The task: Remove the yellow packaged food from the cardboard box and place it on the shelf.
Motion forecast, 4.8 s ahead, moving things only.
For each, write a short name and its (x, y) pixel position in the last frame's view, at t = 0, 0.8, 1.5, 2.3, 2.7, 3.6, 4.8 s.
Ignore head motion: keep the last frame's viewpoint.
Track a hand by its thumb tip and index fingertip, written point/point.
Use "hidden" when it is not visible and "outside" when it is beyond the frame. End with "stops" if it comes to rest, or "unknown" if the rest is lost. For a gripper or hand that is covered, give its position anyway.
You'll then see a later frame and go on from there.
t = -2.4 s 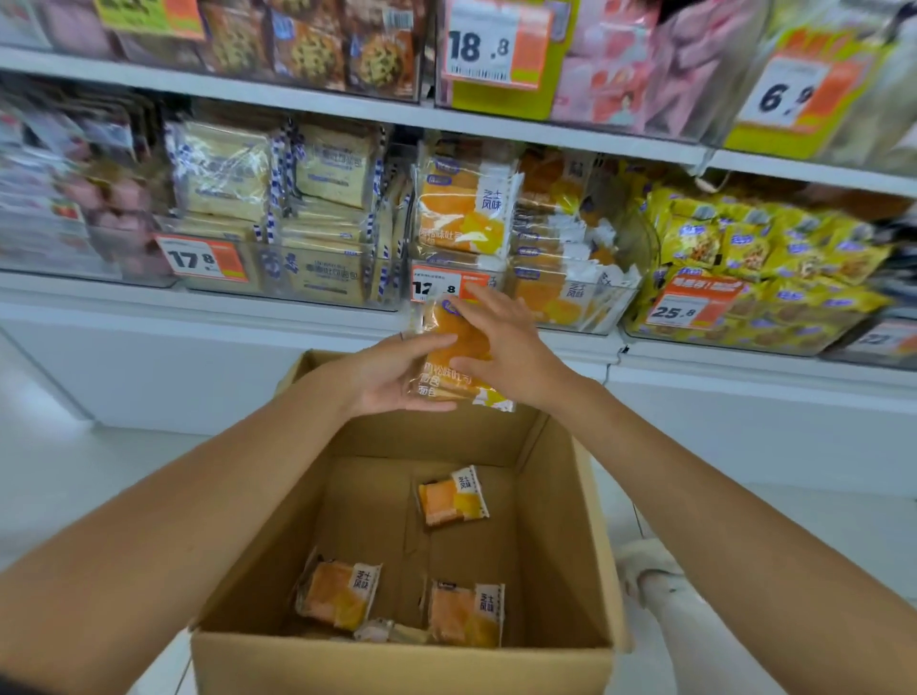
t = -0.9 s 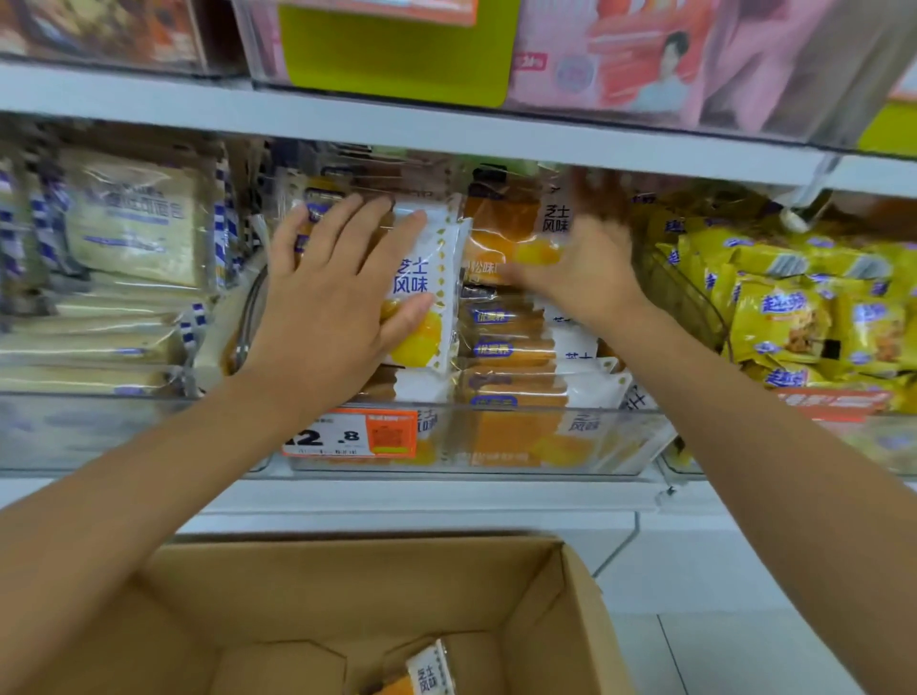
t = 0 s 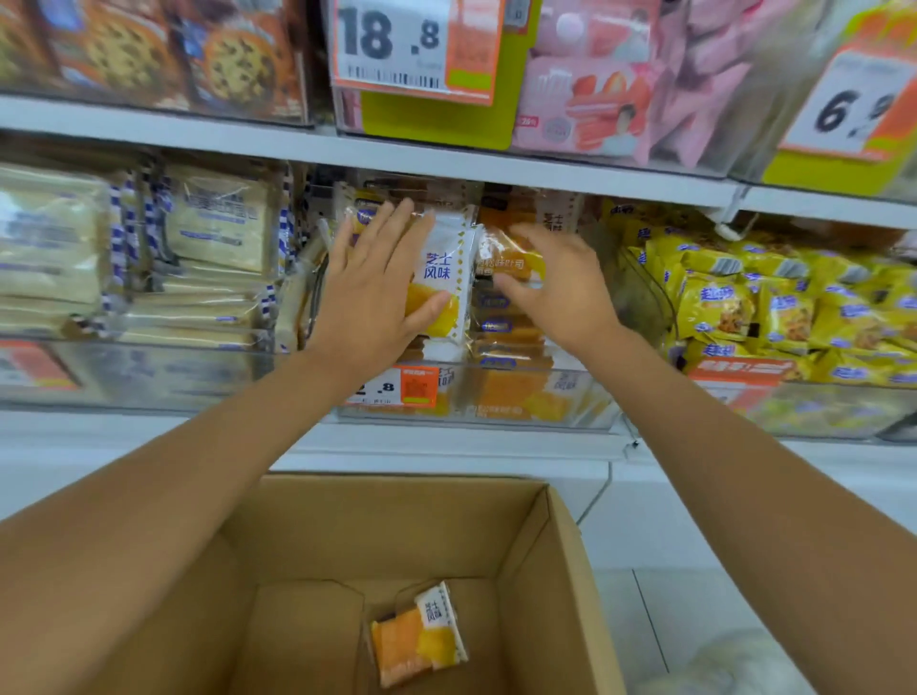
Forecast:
yellow toast packet: (417, 638) (422, 637) outside (325, 649) hidden hidden hidden
yellow toast packet: outside outside outside (377, 679) (386, 561) (536, 253) (522, 263)
left hand: (443, 291)/(424, 227) (292, 673)/(292, 658) outside (353, 644)/(345, 637) (364, 533)/(371, 537) (425, 291)/(426, 262) (438, 281)/(436, 229)
right hand: (496, 275)/(512, 231) (423, 645)/(462, 624) outside (353, 660)/(345, 639) (387, 549)/(415, 515) (521, 251)/(561, 241) (489, 282)/(507, 208)

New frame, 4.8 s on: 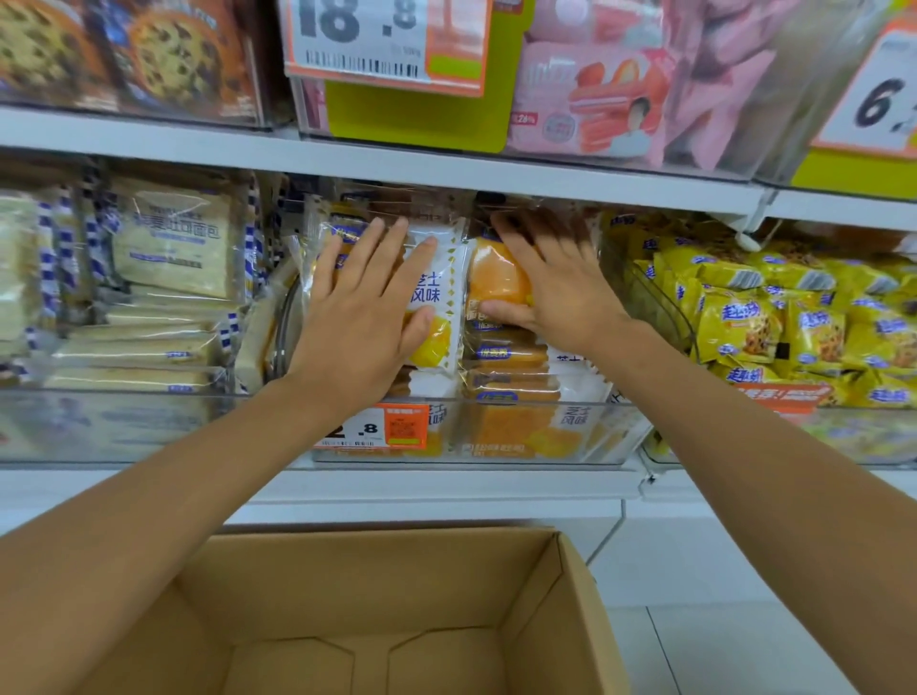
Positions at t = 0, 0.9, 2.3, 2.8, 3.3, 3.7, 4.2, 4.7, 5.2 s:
yellow toast packet: outside outside outside outside outside (231, 660) (215, 660) (226, 642) hidden
yellow toast packet: outside outside outside outside outside (318, 659) (342, 664) (345, 620) (465, 530)
left hand: (426, 302)/(422, 244) outside outside outside (231, 662)/(288, 692) (287, 677)/(296, 639) (193, 608)/(246, 593) (282, 627)/(282, 549) (338, 416)/(390, 455)
right hand: (483, 302)/(501, 219) outside outside outside outside outside/(417, 589) (430, 625)/(429, 577) (363, 532)/(428, 434) (503, 455)/(485, 490)

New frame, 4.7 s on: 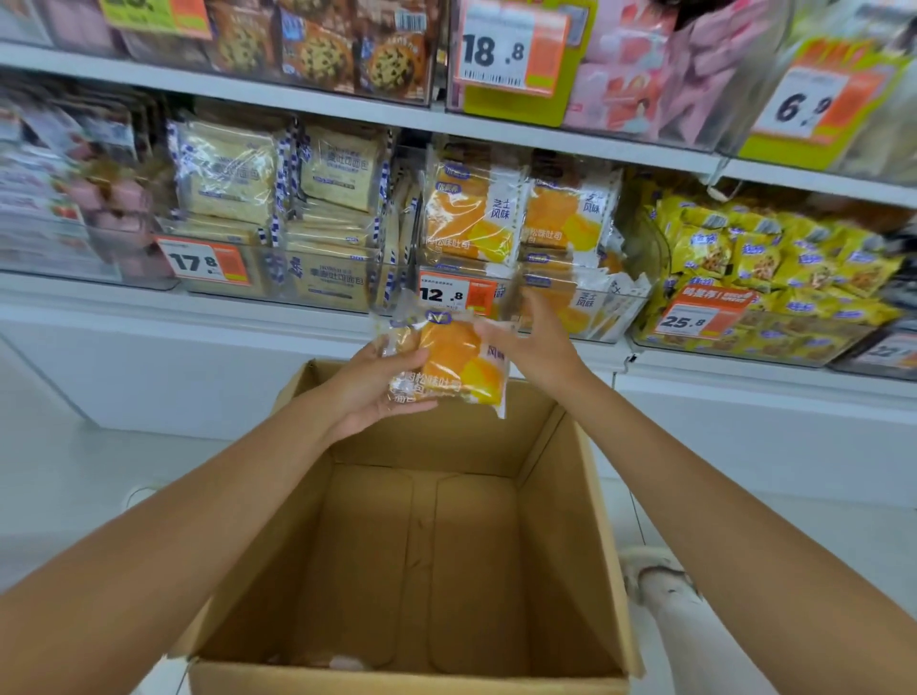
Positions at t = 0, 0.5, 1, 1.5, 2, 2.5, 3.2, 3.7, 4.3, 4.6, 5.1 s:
yellow toast packet: (461, 360) (522, 323) (587, 214) (570, 227) (574, 227) (574, 227) (574, 227) (574, 227) hidden hidden hidden
yellow toast packet: (337, 662) (337, 662) (337, 662) (337, 662) (337, 662) (337, 662) (365, 601) (465, 440) (589, 228) (575, 231) (573, 232)
left hand: (431, 361)/(420, 342) (463, 266)/(480, 298) (529, 230)/(525, 186) (536, 245)/(545, 180) (488, 304)/(497, 286) (380, 585)/(373, 560) (351, 603)/(368, 578) (450, 442)/(440, 415) (566, 241)/(545, 152) (547, 264)/(547, 198) (558, 252)/(548, 190)
right hand: (472, 322)/(500, 291) (543, 292)/(532, 311) (581, 212)/(598, 218) (564, 247)/(590, 193) (537, 313)/(540, 287) (437, 562)/(432, 550) (434, 565)/(430, 549) (471, 441)/(475, 427) (599, 225)/(634, 202) (566, 249)/(626, 198) (590, 208)/(628, 190)

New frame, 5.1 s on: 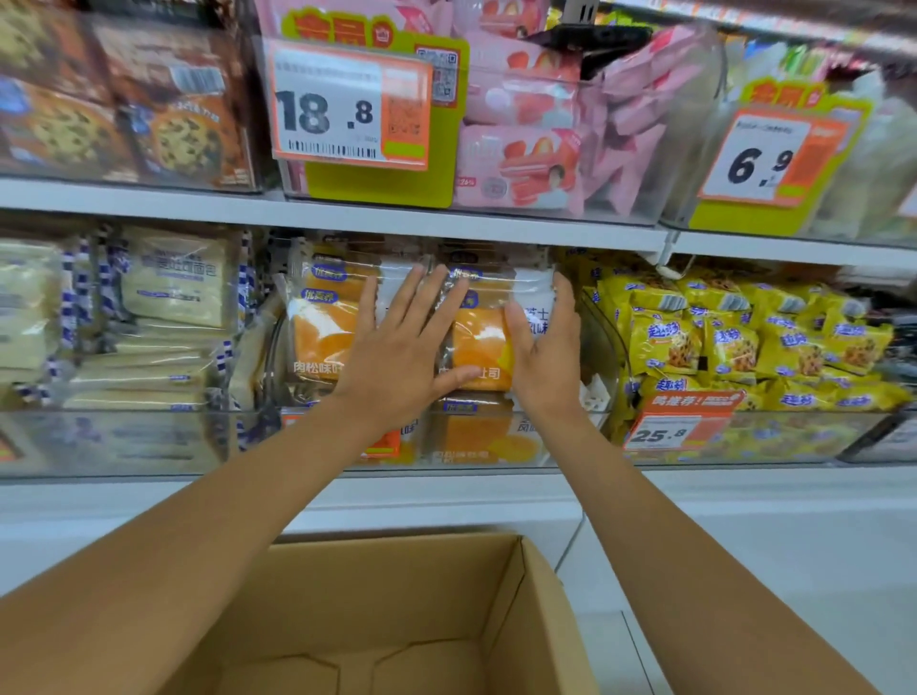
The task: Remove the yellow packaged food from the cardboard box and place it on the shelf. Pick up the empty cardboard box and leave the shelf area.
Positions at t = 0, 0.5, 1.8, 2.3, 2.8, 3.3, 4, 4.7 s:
open cardboard box: (372, 628) (372, 628) outside outside outside outside hidden outside
left hand: (479, 363)/(457, 282) (416, 356)/(406, 276) outside outside outside outside outside outside
right hand: (513, 302)/(559, 273) (460, 365)/(479, 285) outside outside outside unknown

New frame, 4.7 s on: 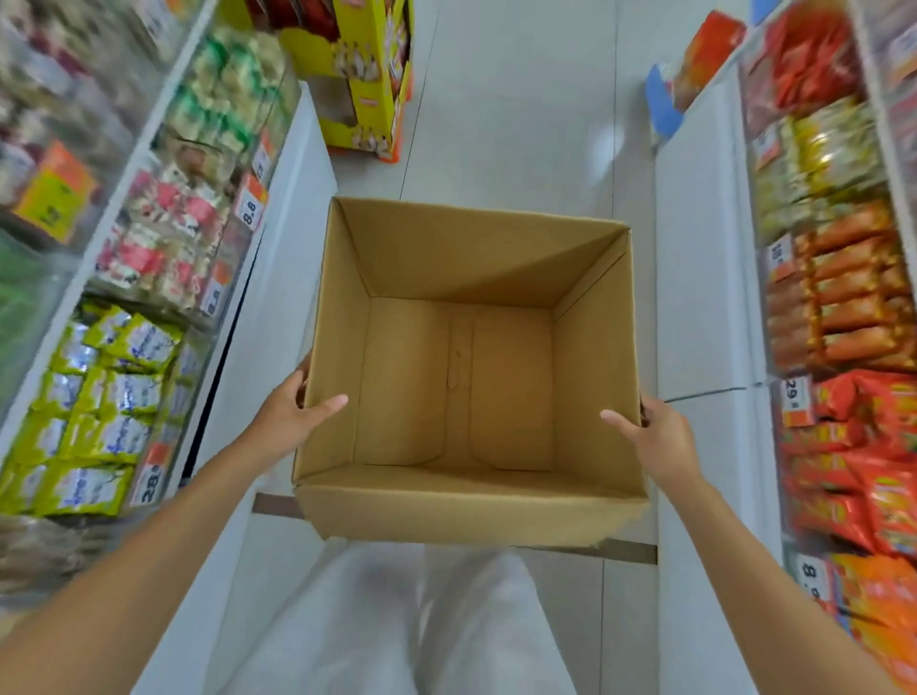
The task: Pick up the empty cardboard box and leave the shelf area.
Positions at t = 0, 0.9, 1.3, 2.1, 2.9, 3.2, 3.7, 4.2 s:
open cardboard box: (470, 377) outside outside outside outside outside outside outside
left hand: (347, 396)/(319, 357) outside outside outside outside outside outside outside
right hand: (601, 413)/(617, 401) outside outside outside outside outside outside outside

